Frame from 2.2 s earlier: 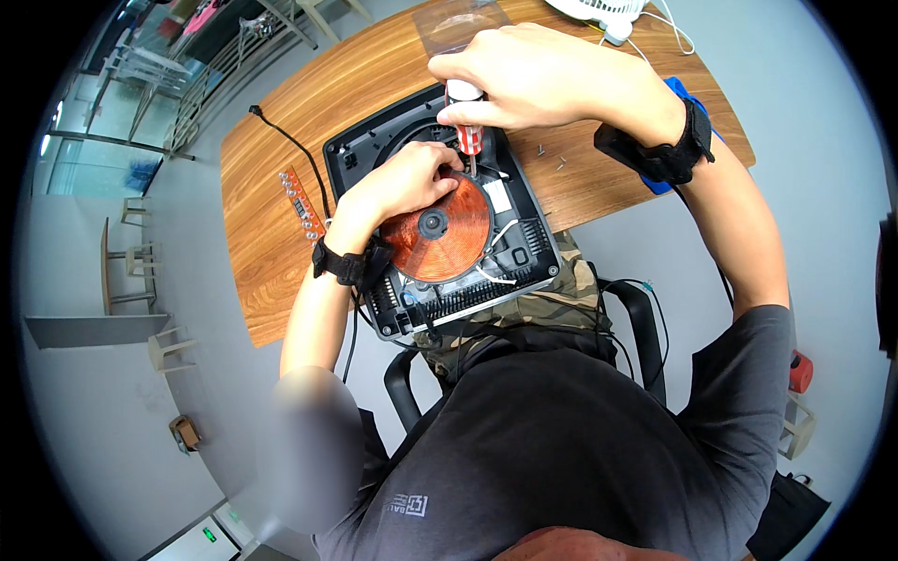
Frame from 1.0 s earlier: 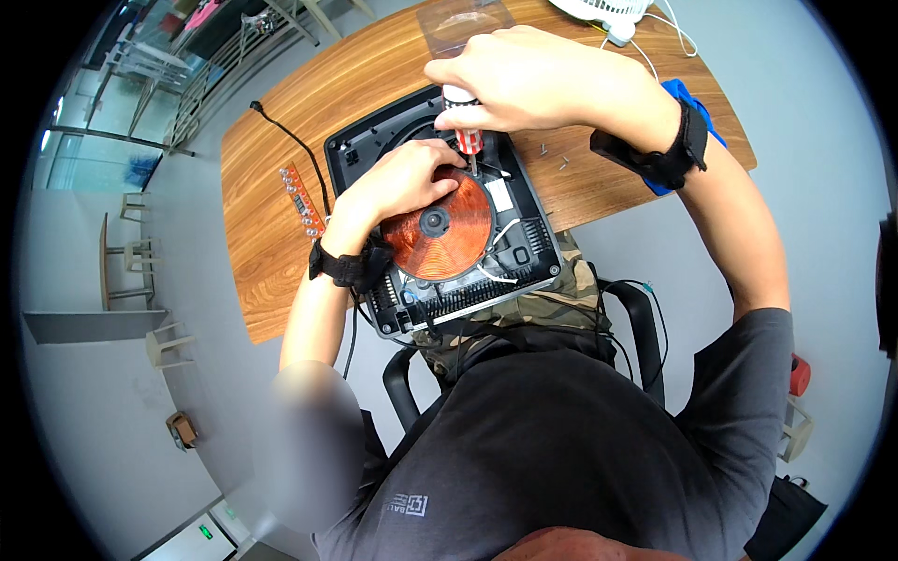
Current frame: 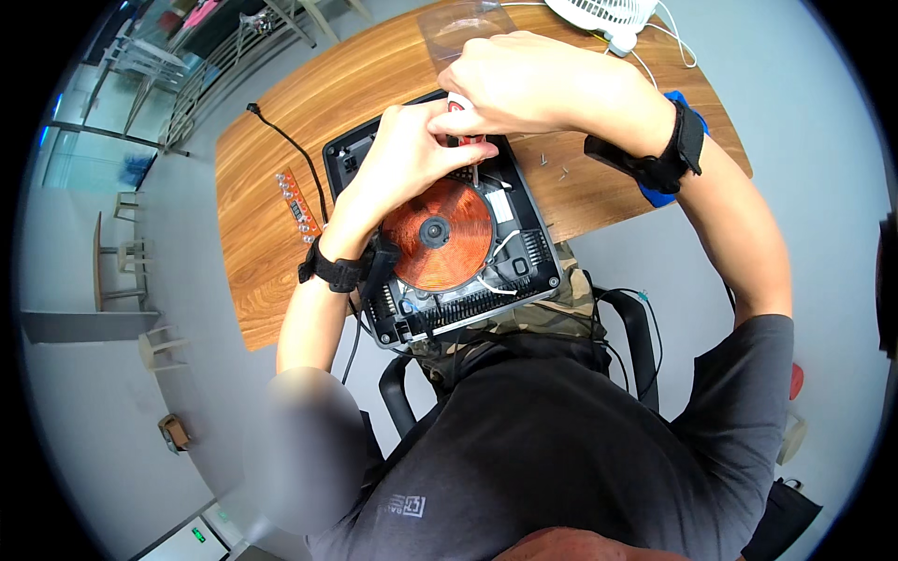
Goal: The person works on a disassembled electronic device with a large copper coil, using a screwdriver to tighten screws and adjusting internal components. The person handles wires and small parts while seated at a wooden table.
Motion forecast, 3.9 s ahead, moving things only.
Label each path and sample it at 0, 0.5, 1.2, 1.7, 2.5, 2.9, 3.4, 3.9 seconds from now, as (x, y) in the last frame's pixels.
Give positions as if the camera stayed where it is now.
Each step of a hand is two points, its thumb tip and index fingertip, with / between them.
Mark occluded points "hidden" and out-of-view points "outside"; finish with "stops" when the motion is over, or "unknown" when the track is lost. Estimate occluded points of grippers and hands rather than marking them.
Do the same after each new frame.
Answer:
red and white handled screwdriver: (467, 129) (465, 132) (468, 141) (473, 103) (586, 97) (624, 119) (622, 125) (620, 125)
left hand: (491, 154)/(466, 132) (477, 160)/(466, 147) (462, 177)/(474, 155) (451, 190)/(457, 173) (512, 151)/(509, 144) (532, 163)/(533, 154) (544, 161)/(535, 159) (547, 163)/(539, 160)
right hand: (446, 122)/(487, 97) (442, 130)/(463, 96) (443, 132)/(471, 98) (460, 77)/(491, 54) (586, 77)/(607, 61) (621, 102)/(644, 92) stops

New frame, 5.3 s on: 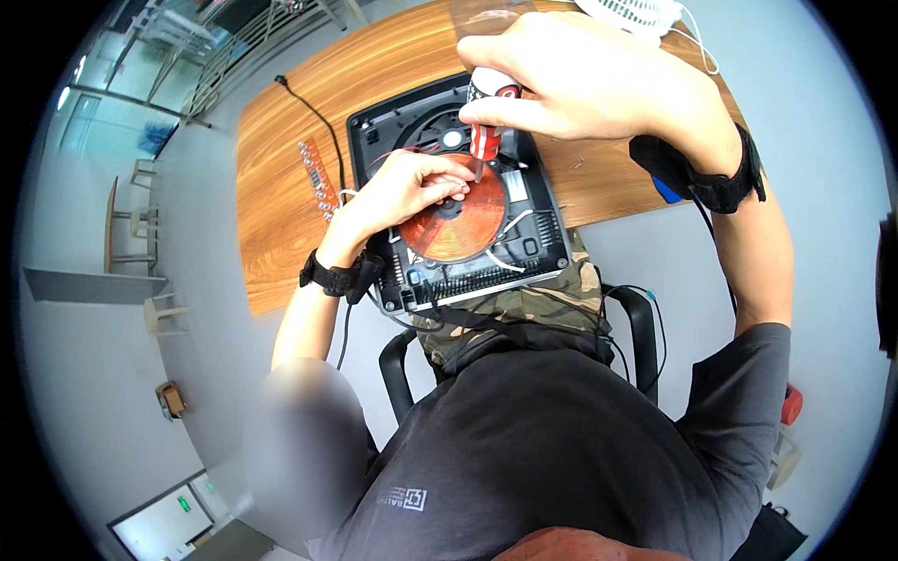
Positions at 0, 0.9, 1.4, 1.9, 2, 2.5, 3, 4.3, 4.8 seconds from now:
red and white handled screwdriver: (487, 123) (392, 176) (395, 171) (407, 169) (407, 169) (408, 171) (411, 163) (415, 186) (413, 203)
small silver screw: (473, 180) (424, 226) (421, 221) (428, 221) (429, 221) hidden hidden (410, 245) (410, 265)
left hand: (460, 187)/(470, 174) (430, 227)/(423, 219) (435, 226)/(419, 221) (435, 225)/(423, 217) (436, 225)/(423, 218) (442, 222)/(421, 217) (443, 218)/(424, 210) (407, 246)/(414, 220) (415, 250)/(419, 233)
right hand: (475, 112)/(503, 76) (374, 167)/(411, 127) (382, 160)/(411, 123) (393, 169)/(426, 118) (393, 168)/(429, 118) (395, 168)/(430, 120) (397, 159)/(432, 110) (396, 191)/(427, 136) (397, 205)/(413, 155)

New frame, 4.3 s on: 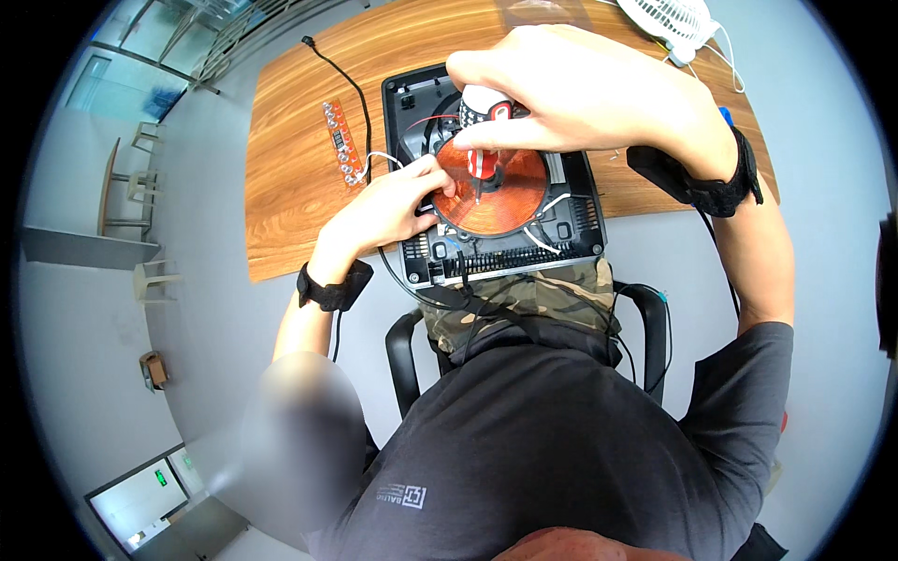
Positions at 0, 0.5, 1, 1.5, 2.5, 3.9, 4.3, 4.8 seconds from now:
red and white handled screwdriver: (483, 143) (475, 162) (462, 179) (458, 188) (455, 205) (448, 216) (441, 203) (449, 184)
small silver screw: (478, 201) (472, 224) (465, 238) (464, 242) hidden hidden hidden hidden
left hand: (435, 218)/(447, 191) (443, 223)/(450, 205) (442, 228)/(451, 207) (441, 226)/(446, 207) (441, 227)/(441, 214) (443, 229)/(457, 204) (462, 228)/(446, 204) (466, 226)/(451, 196)
right hand: (463, 144)/(501, 95) (460, 160)/(479, 114) (447, 190)/(464, 141) (447, 203)/(451, 151) (447, 230)/(460, 178) (430, 232)/(465, 190) (428, 223)/(443, 177) (451, 198)/(453, 157)

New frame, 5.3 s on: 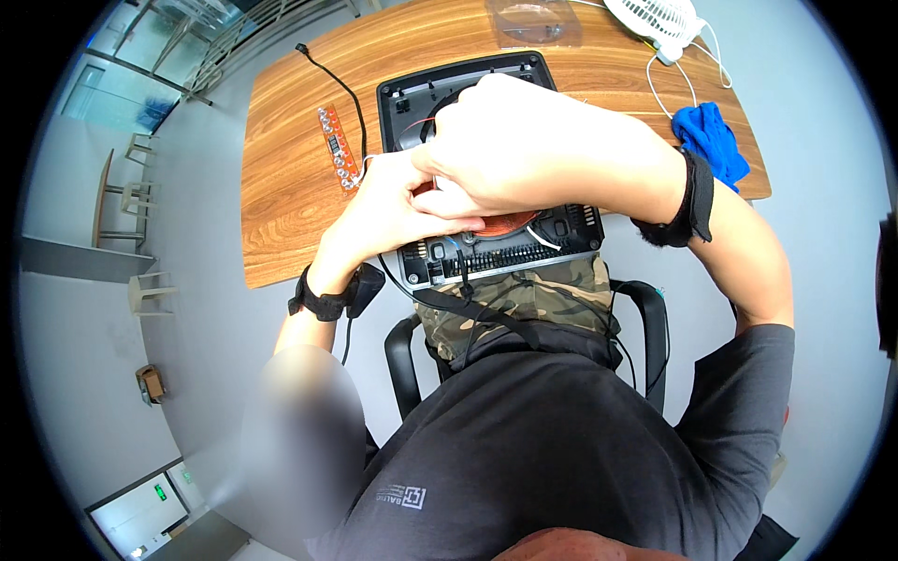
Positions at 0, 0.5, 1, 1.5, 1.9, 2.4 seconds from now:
left hand: (473, 224)/(460, 185) (464, 226)/(462, 180) (456, 234)/(456, 195) (460, 230)/(466, 178) (460, 226)/(455, 189) (464, 218)/(462, 189)
right hand: (429, 190)/(443, 164) (433, 211)/(436, 176) (429, 206)/(432, 182) (428, 209)/(436, 179) (437, 205)/(441, 168) (442, 208)/(451, 169)

